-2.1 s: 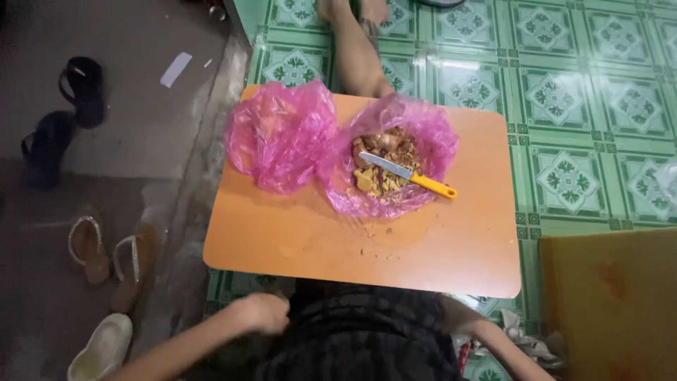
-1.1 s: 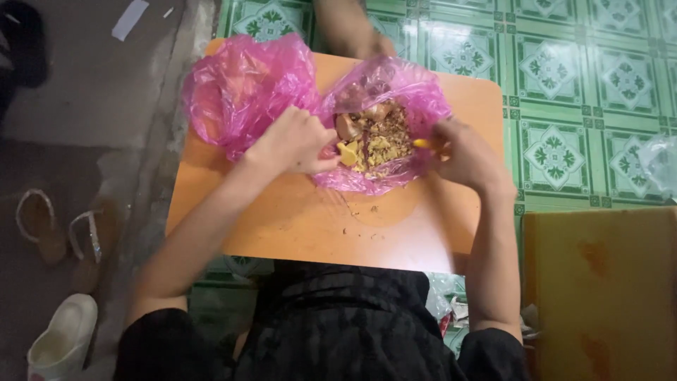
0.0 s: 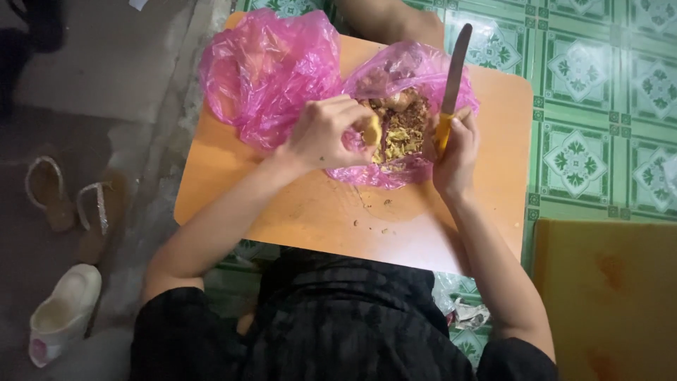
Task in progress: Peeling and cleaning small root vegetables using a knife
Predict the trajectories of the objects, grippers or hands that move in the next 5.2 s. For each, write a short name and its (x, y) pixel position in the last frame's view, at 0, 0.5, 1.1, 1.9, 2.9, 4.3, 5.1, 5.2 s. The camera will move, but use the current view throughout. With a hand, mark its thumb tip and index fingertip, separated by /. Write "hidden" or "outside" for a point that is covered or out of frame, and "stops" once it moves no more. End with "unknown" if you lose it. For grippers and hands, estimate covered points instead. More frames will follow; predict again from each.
yellow-handled knife: (452, 93) (407, 108) (388, 121) (390, 131) (391, 123) (398, 117) stops
peeled ginger piece: (371, 130) (381, 114) (383, 121) (383, 129) (386, 133) stops
left hand: (374, 149)/(371, 123) (375, 130)/(384, 98) (377, 135)/(383, 106) (390, 144)/(381, 117) (384, 143)/(384, 115) (380, 136)/(383, 109) stops
right hand: (451, 119)/(450, 123) (420, 135)/(421, 128) (398, 144)/(402, 129) (402, 148)/(409, 121) (406, 148)/(402, 117) (408, 144)/(403, 113) (403, 146)/(399, 113) (404, 144)/(398, 117)

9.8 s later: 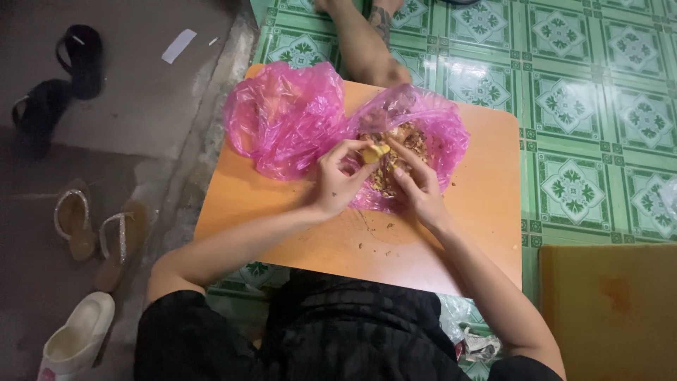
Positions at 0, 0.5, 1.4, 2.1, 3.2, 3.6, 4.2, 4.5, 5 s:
yellow-handled knife: (389, 149) (391, 148) (392, 141) (401, 135) (402, 133) (402, 133) (400, 140) (416, 135) (419, 135)
peeled ginger piece: (374, 153) (373, 153) (373, 151) (377, 152) (376, 144) (376, 147) (380, 168) stops
left hand: (382, 161)/(374, 143) (382, 163)/(373, 143) (380, 162)/(374, 135) (367, 150)/(375, 138) (362, 169)/(371, 133) (377, 169)/(372, 133) (383, 162)/(375, 140) (375, 158)/(379, 145) (379, 172)/(378, 161)
right hand: (396, 167)/(390, 141) (399, 165)/(391, 140) (404, 161)/(395, 140) (413, 158)/(406, 135) (414, 157)/(407, 134) (413, 157)/(406, 134) (408, 157)/(399, 140) (424, 152)/(417, 133) (428, 152)/(422, 131)

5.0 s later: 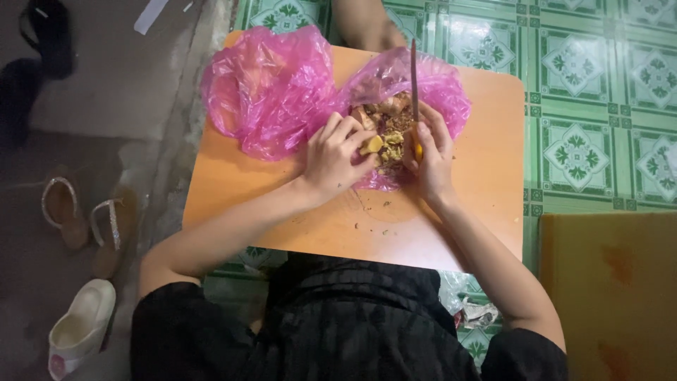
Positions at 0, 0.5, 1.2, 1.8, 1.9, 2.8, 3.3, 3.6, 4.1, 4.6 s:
yellow-handled knife: (415, 106) (416, 106) (415, 101) (419, 113) (423, 115) (412, 105) (382, 113) (381, 118) (380, 119) (387, 119)
peeled ginger piece: (371, 145) (371, 136) (362, 125) (362, 121) (360, 122) (360, 112) (370, 117) (378, 122) stops
left hand: (372, 148)/(371, 136) (371, 141)/(369, 128) (369, 131)/(369, 111) (366, 131)/(370, 112) (366, 129)/(370, 110) (367, 123)/(362, 101) (377, 124)/(370, 112) (381, 130)/(373, 119) stops
right hand: (424, 124)/(417, 102) (421, 124)/(421, 100) (422, 125)/(426, 98) (421, 125)/(429, 101) (423, 125)/(429, 102) (416, 125)/(433, 91) (392, 138)/(399, 103) (388, 137)/(394, 104) (393, 136)/(395, 107) (396, 135)/(396, 109)

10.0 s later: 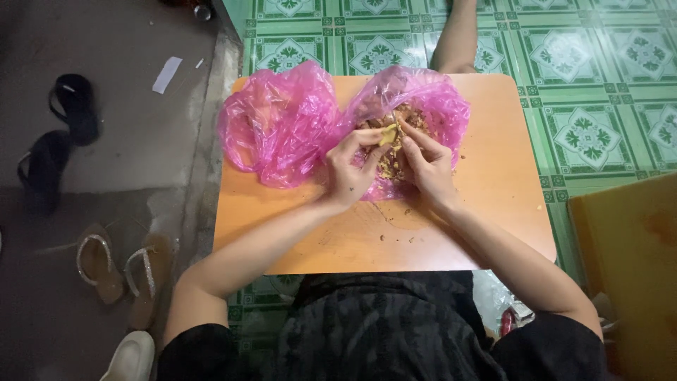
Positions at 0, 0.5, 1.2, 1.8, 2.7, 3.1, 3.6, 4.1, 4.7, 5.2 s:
left hand: (393, 142)/(386, 137) (383, 134)/(375, 128) (390, 145)/(387, 142) (384, 137)/(379, 133) (384, 135)/(379, 132) (384, 133)/(379, 127) (391, 136)/(386, 130) (388, 138)/(385, 135) stops

